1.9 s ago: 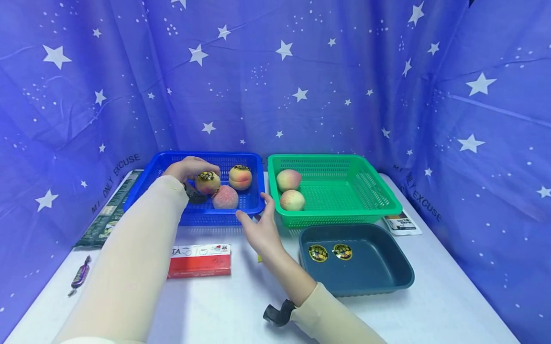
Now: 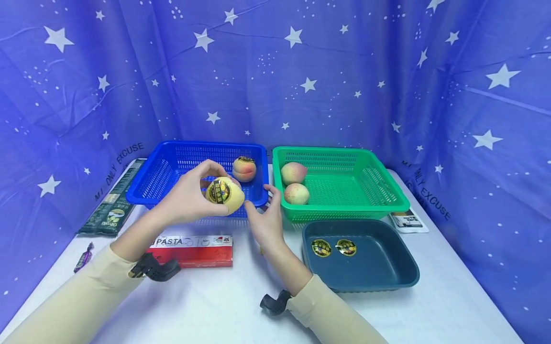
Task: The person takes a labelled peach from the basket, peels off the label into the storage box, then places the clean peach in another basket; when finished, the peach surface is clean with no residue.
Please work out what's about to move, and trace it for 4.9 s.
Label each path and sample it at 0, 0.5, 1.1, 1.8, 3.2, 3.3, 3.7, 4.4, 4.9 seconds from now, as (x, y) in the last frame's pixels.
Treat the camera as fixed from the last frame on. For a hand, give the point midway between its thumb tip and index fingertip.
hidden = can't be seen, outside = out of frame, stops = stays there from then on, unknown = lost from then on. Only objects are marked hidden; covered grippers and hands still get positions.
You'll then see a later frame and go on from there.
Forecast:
yellow peach: (226, 195) (241, 256) (256, 273) stops
round black and gold label: (219, 191) (240, 254) (257, 272) (263, 270) (259, 272) (260, 272) (273, 264) (311, 244) (324, 254)
left hand: (240, 194) (258, 257) (271, 273) (270, 270) stops
right hand: (268, 193) (268, 193) (272, 198) (285, 252) (281, 267) (281, 268) (292, 259) (327, 237) (340, 248)

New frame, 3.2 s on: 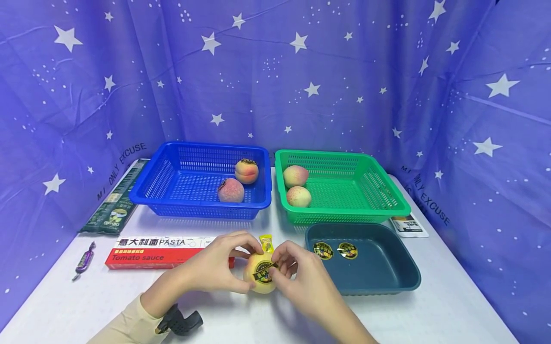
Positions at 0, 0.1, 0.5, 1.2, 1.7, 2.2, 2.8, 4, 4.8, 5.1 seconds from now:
yellow peach: (262, 273) (261, 274) (261, 273) (259, 273) (261, 274) (260, 273) (263, 273) (268, 278) (297, 243) (314, 213)
round black and gold label: (263, 272) (265, 273) (279, 265) (317, 245) (328, 256) (330, 270) stops
left hand: (271, 271) (271, 271) (271, 271) (270, 270) (271, 270) (270, 270) (273, 272) (278, 277) (304, 237) (320, 204)
right hand: (284, 268) (284, 269) (296, 260) (331, 239) (343, 250) (346, 263) (351, 263) (411, 200) stops

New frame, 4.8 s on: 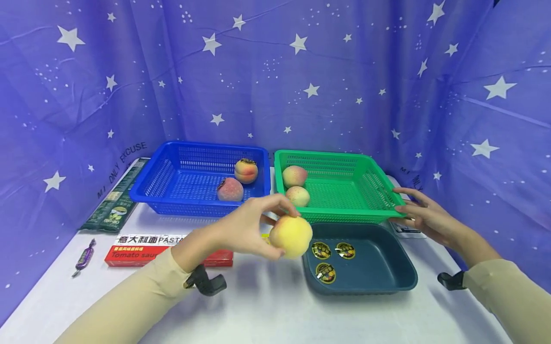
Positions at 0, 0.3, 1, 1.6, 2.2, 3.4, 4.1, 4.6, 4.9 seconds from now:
yellow peach: (291, 236) (307, 206) (319, 189) (322, 190) (322, 201) stops
left hand: (302, 236) (318, 204) (334, 182) (339, 183) (345, 189) (300, 183) (261, 177) (247, 177) (245, 181)
right hand: (407, 199) (408, 200) (407, 200) (409, 200) (407, 200) (400, 206) (296, 218) (273, 205) (269, 199)

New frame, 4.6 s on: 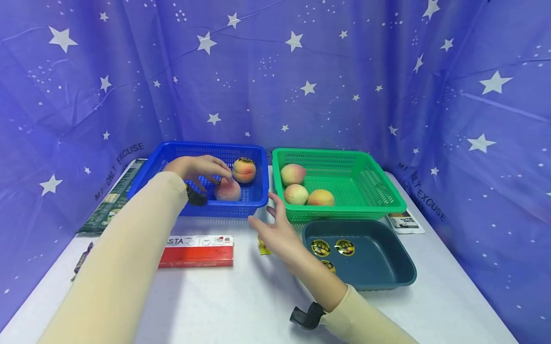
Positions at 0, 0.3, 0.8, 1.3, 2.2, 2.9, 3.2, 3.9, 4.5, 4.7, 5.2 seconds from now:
pink peach: (228, 190) (228, 190) (230, 191) (228, 182) (233, 223) (254, 269) (254, 270) (251, 272) stops
round black and gold label: hidden hidden (221, 184) (222, 192) (225, 213) (254, 263) (256, 263) (256, 265) (259, 267) stops
left hand: (245, 177) (243, 181) (246, 186) (249, 175) (247, 220) (270, 274) (271, 274) (267, 272) stops
right hand: (271, 204) (268, 198) (270, 193) (269, 192) (269, 190) (268, 191) (269, 192) (281, 232) (273, 264) (274, 265) (279, 265)

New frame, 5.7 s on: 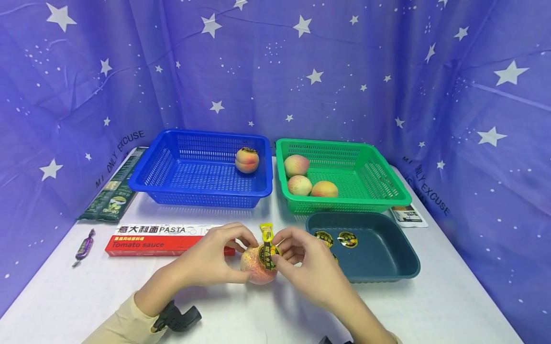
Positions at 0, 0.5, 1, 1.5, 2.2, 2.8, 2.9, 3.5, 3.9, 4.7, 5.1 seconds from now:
pink peach: (258, 266) (260, 264) (261, 265) (261, 265) (261, 266) (263, 270) (263, 269) (267, 273) (291, 238) (326, 175) (331, 170)
round black and gold label: (269, 256) (306, 236) (336, 249) (351, 261) (353, 266) stops
left hand: (267, 263) (268, 262) (268, 262) (268, 262) (271, 264) (275, 270) (275, 271) (279, 274) (301, 236) (337, 170) (343, 165)
right hand: (286, 253) (322, 233) (349, 243) (363, 256) (377, 245) (412, 195) stops

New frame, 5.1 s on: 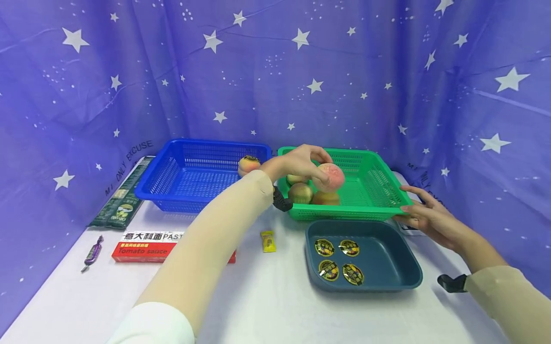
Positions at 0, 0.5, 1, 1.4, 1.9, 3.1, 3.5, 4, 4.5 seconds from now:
pink peach: (329, 178) (350, 177) (368, 184) (371, 185) (366, 188) (349, 179) stops
left hand: (343, 173) (363, 172) (382, 179) (386, 182) (382, 187) (286, 168) (266, 160) stops
right hand: (414, 198) (414, 198) (414, 198) (414, 198) (414, 197) (367, 209) (296, 220) (273, 201) (271, 191)

